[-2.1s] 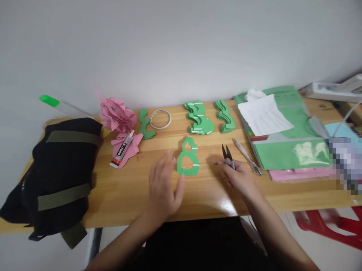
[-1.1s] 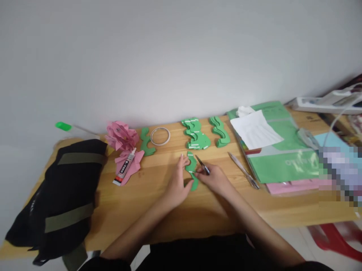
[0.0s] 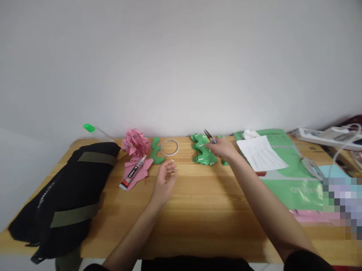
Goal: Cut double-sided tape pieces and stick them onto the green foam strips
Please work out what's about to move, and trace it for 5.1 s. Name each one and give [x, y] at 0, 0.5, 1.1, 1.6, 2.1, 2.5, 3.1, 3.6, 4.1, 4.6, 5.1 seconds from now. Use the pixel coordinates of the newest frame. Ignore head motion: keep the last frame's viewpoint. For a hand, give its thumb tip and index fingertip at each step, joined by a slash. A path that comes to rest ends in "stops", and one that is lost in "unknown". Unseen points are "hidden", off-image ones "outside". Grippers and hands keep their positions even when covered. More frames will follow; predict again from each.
thread snips with blue handles: [210, 137] [223, 130] [217, 141] [233, 151] [206, 183] [211, 201] [216, 199] [217, 186] [213, 184] [221, 185] [226, 182]
folded wavy green foam strip: [157, 151] [157, 151] [157, 148] [157, 150] [189, 176] [191, 198] [197, 194] [198, 197] [198, 195] stops
flat wavy green foam strip: hidden hidden hidden hidden hidden hidden hidden [176, 185] [154, 181] stops
thin white tape sliver: hidden hidden hidden hidden hidden hidden hidden hidden hidden [203, 190] [210, 186]
left hand: [174, 173]/[173, 163] [155, 160]/[162, 149] [156, 161]/[164, 151] [157, 160]/[160, 146] [187, 193]/[189, 175] [191, 196]/[179, 177] [195, 205]/[178, 176] [181, 192]/[166, 174] [161, 188]/[149, 170] [200, 212]/[201, 192] [199, 207]/[200, 191]
right hand: [205, 147]/[212, 147] [216, 141]/[217, 143] [209, 146]/[213, 153] [223, 151]/[221, 160] [198, 183]/[200, 194] [196, 209]/[198, 210] [200, 201]/[204, 203] [203, 192]/[215, 200] [204, 190]/[204, 189] [207, 187]/[205, 191] [211, 184]/[214, 188]

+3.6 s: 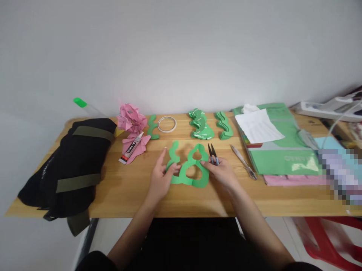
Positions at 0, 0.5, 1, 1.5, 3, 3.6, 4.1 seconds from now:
thread snips with blue handles: [213, 155] [209, 156] [217, 152] [222, 151] [204, 150] [203, 150] [216, 151]
flat wavy green foam strip: [174, 158] [152, 155] stops
thin white tape sliver: hidden hidden [198, 155] [206, 153] [192, 154] stops
left hand: [178, 162]/[164, 149] [159, 160]/[146, 144] [196, 176]/[197, 160] [195, 174]/[196, 160] [194, 173]/[195, 165] [193, 174]/[195, 164] [184, 156]/[184, 148]
right hand: [200, 161]/[211, 168] [200, 161]/[201, 160] [203, 152]/[201, 159] [207, 152]/[210, 158] [197, 154]/[199, 159] [196, 156]/[199, 160] [206, 154]/[209, 159]

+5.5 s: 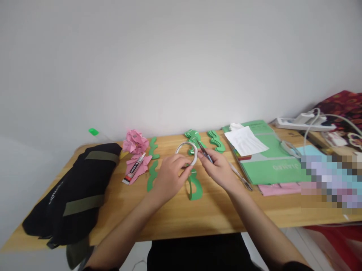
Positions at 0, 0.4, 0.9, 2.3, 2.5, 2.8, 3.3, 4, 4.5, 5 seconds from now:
thread snips with blue handles: [206, 153] [209, 157] [215, 128] [201, 133] [204, 126] [202, 130] [201, 140] [204, 139] [205, 129] [224, 113]
white double-sided tape roll: [187, 154] [186, 162] [185, 146] [182, 152] [181, 152] [182, 148] [185, 150] [186, 151] [178, 147] [174, 143]
small white tape rectangle: hidden hidden hidden hidden hidden hidden hidden [195, 130] [172, 112] [171, 120]
left hand: [191, 165]/[192, 167] [190, 171]/[191, 174] [186, 153]/[190, 137] [190, 140]/[193, 137] [189, 140]/[191, 136] [188, 140]/[186, 129] [191, 143]/[191, 131] [193, 146]/[195, 133] [181, 141]/[171, 114] [179, 140]/[167, 120]
right hand: [198, 154]/[194, 155] [195, 160]/[197, 159] [198, 136]/[201, 138] [197, 131]/[203, 148] [204, 125]/[205, 143] [202, 130]/[206, 145] [197, 140]/[201, 151] [197, 138]/[208, 155] [203, 129]/[211, 145] [215, 116]/[213, 125]

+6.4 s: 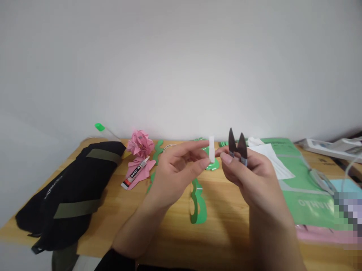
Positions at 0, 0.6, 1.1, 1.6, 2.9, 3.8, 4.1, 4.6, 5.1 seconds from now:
thread snips with blue handles: [238, 149] [247, 155] [239, 185] [239, 201] [205, 181] [206, 177] stops
small white tape rectangle: [212, 148] [212, 139] [205, 137] [208, 141] [175, 121] [175, 121] [173, 120] [171, 118] [172, 117]
left hand: [210, 161]/[211, 146] [212, 164]/[214, 143] [207, 160]/[207, 140] [208, 166]/[211, 143] [191, 148]/[175, 124] [190, 149]/[175, 122] stops
right hand: [221, 153]/[215, 158] [218, 157]/[221, 167] [224, 171]/[213, 170] [223, 177]/[208, 176] [202, 173]/[197, 187] [200, 168]/[202, 186] [200, 166]/[206, 187] [200, 167]/[208, 190] [201, 167]/[203, 187]

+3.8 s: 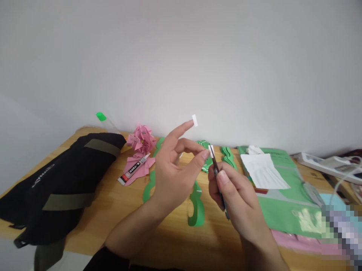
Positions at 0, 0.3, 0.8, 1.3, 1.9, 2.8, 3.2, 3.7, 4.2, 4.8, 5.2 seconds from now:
thread snips with blue handles: [219, 181] [219, 181] [219, 181] [219, 181] [220, 183] [223, 221] [218, 223] [226, 217] [214, 219] [207, 218] [207, 217]
small white tape rectangle: [195, 120] [193, 119] [191, 117] [192, 116] [185, 111] [219, 166] [198, 172] [194, 188] [186, 196] [181, 193] [180, 192]
thin white tape sliver: hidden hidden hidden hidden [212, 162] [213, 208] [205, 209] hidden hidden hidden hidden
thin white tape sliver: hidden hidden hidden hidden [202, 139] [218, 185] [204, 186] [207, 221] [200, 223] [194, 223] [193, 221]
left hand: [207, 151]/[195, 122] [206, 151]/[195, 121] [207, 151]/[193, 120] [208, 151]/[194, 119] [198, 144]/[188, 113] [209, 204]/[220, 168] [202, 206]/[198, 173] [197, 224]/[195, 189] [190, 226]/[188, 198] [187, 225]/[183, 194] [185, 224]/[182, 194]
right hand: [215, 171]/[213, 190] [215, 170]/[217, 191] [216, 171]/[220, 194] [217, 171]/[215, 191] [214, 191]/[218, 194] [220, 228]/[225, 221] [213, 227]/[213, 230] [211, 220]/[212, 224] [203, 221]/[205, 231] [197, 222]/[199, 233] [197, 222]/[194, 227]

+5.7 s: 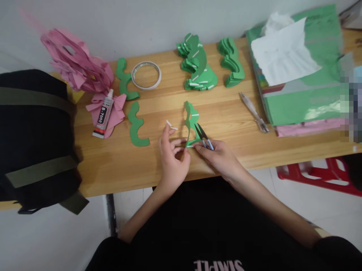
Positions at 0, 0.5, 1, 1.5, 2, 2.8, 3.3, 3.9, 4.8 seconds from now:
thread snips with blue handles: [204, 139] [204, 140] [204, 140] [203, 139] [203, 138] [209, 138] [225, 128] [218, 130] [217, 131]
small white tape rectangle: [169, 123] [170, 124] [175, 138] [174, 150] [184, 143] [180, 139] [198, 139] [205, 150] [203, 129]
thin white tape sliver: [191, 147] hidden hidden hidden hidden [194, 147] [204, 135] [200, 136] hidden
left hand: [186, 150]/[170, 124] [187, 151]/[171, 126] [187, 160]/[177, 142] [185, 161]/[175, 150] [189, 164]/[183, 153] [189, 158]/[181, 140] [195, 162]/[201, 146] [211, 172]/[205, 149] [210, 161]/[205, 137]
right hand: [194, 146]/[193, 151] [195, 146]/[192, 152] [195, 146]/[194, 153] [195, 146]/[193, 153] [194, 145]/[195, 152] [197, 145]/[201, 152] [208, 133]/[208, 137] [204, 136]/[202, 138] [204, 139]/[201, 139]

